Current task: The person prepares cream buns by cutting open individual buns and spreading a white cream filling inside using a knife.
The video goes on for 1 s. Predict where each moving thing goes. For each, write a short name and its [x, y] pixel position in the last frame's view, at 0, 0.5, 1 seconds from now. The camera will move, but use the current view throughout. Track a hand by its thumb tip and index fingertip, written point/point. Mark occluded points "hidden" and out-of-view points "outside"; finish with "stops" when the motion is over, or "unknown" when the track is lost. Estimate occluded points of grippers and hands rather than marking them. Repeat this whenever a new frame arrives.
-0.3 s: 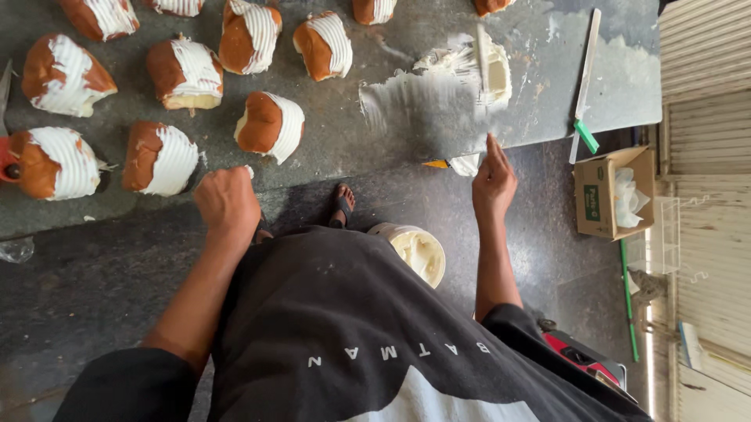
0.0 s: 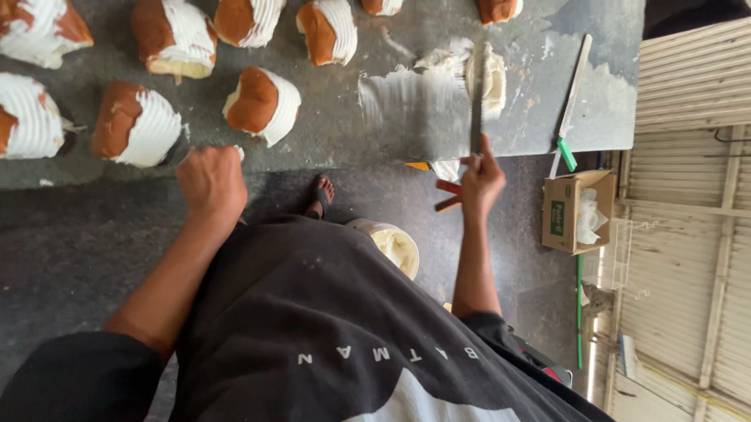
long spreading knife: [476, 115] [374, 160] [444, 138]
right hand: [473, 161]/[481, 139] [400, 192]/[402, 172] [442, 188]/[441, 166]

